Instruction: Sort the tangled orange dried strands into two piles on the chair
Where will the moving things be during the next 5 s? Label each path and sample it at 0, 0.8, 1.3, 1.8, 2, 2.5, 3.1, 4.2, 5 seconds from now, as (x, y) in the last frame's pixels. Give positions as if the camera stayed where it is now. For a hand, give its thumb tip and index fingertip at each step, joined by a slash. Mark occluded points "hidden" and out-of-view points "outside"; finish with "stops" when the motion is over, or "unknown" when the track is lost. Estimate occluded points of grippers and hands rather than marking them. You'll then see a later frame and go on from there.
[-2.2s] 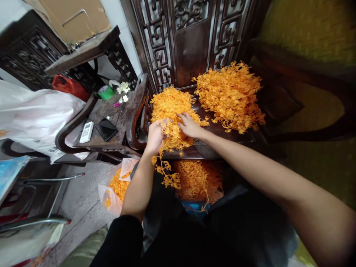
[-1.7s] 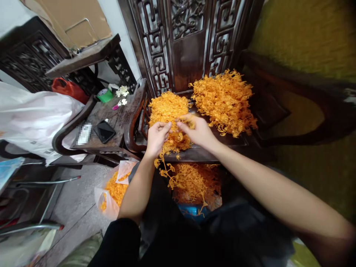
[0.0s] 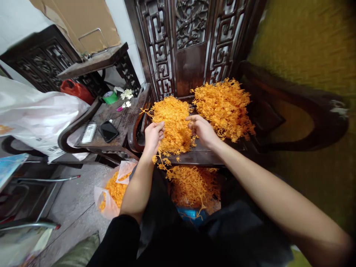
branching orange dried strand: (159, 152) (165, 159) (158, 165) (155, 159) (155, 158) (151, 161) (152, 161) (157, 159) (182, 147)
left hand: (165, 122)/(161, 128) (171, 122)/(163, 128) (177, 124)/(171, 130) (180, 131)/(178, 130) (177, 129)/(173, 130) (160, 123)/(155, 130) (166, 123)/(161, 128) (151, 116)/(150, 121) (145, 131)/(143, 126)
right hand: (189, 123)/(187, 121) (197, 129)/(196, 131) (198, 115)/(190, 122) (178, 136)/(173, 122) (178, 131)/(177, 128) (244, 86)/(230, 101) (186, 124)/(182, 125) (179, 129)/(173, 124) (188, 124)/(190, 126)

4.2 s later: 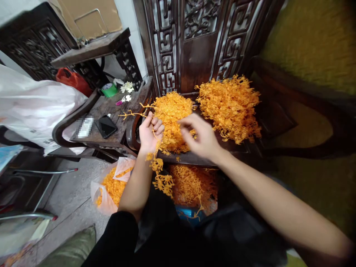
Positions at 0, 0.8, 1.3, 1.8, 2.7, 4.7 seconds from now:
branching orange dried strand: (157, 159) (185, 149) (180, 155) (173, 154) (171, 156) (185, 147)
left hand: (151, 113)/(151, 119) (145, 131)/(142, 124) (192, 129)/(187, 137) (191, 133)/(188, 139) (193, 132)/(188, 138) (189, 127)/(189, 138)
right hand: (182, 128)/(176, 123) (193, 124)/(194, 126) (200, 115)/(213, 92) (215, 99)/(205, 97) (191, 111)/(199, 120) (194, 125)/(192, 129)

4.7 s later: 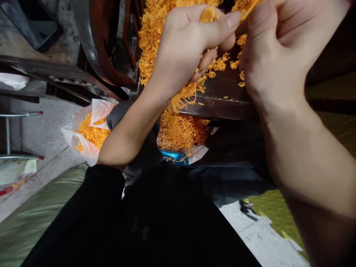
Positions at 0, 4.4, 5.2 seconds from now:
branching orange dried strand: (203, 78) (166, 39) (221, 37)
left hand: (236, 15)/(228, 48) outside outside
right hand: outside/(231, 32) (240, 132)/(239, 121) (232, 17)/(235, 36)

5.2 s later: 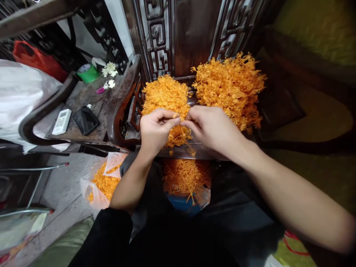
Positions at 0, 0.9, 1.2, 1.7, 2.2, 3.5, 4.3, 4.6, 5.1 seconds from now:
branching orange dried strand: (178, 130) (174, 151) (174, 155) (176, 147) (165, 144) (167, 148) (166, 135) (157, 130) (178, 143)
left hand: (184, 119)/(178, 117) (164, 111)/(154, 109) (178, 122)/(170, 104) (193, 138)/(178, 107) (183, 131)/(167, 102) (195, 129)/(177, 102) (182, 119)/(181, 128) (196, 140)/(193, 135) (197, 136)/(189, 136)
right hand: (180, 122)/(187, 127) (187, 143)/(181, 134) (183, 138)/(185, 139) (194, 115)/(198, 121) unknown

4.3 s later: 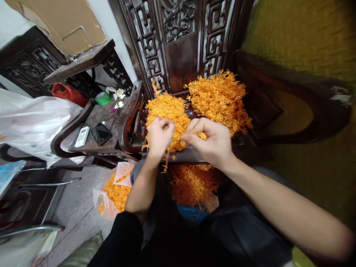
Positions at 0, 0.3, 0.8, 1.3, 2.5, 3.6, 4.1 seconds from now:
branching orange dried strand: (164, 137) (155, 131) (171, 140) (168, 140) (165, 135) (162, 132) (144, 122)
left hand: (175, 124)/(175, 131) (183, 135)/(181, 133) (184, 133)/(179, 134) (175, 128)/(165, 130) (168, 125)/(162, 130) (165, 117)/(162, 124) (154, 118)/(149, 125)
right hand: (181, 133)/(191, 137) (196, 123)/(188, 119) (185, 136)/(185, 139) (201, 124)/(202, 125) (180, 138)/(178, 138) (181, 143)/(180, 145) (184, 143)/(177, 143)

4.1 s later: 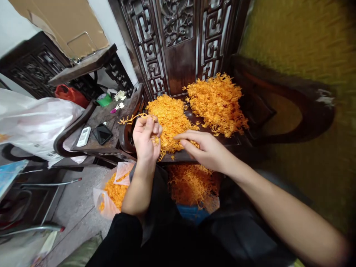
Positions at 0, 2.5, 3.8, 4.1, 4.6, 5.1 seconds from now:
branching orange dried strand: (145, 121) (204, 172) hidden hidden hidden hidden
bushy orange dried strand: hidden hidden hidden hidden (228, 81) (240, 38)
left hand: (154, 116)/(149, 124) (200, 182)/(204, 184) (204, 98)/(201, 93) (208, 105)/(205, 97) (231, 72)/(235, 69) (232, 35)/(234, 34)
right hand: (182, 141)/(176, 141) (182, 111)/(182, 103) (278, 79)/(265, 76) (249, 102)/(244, 101) (202, 110)/(196, 109) (202, 96)/(198, 87)

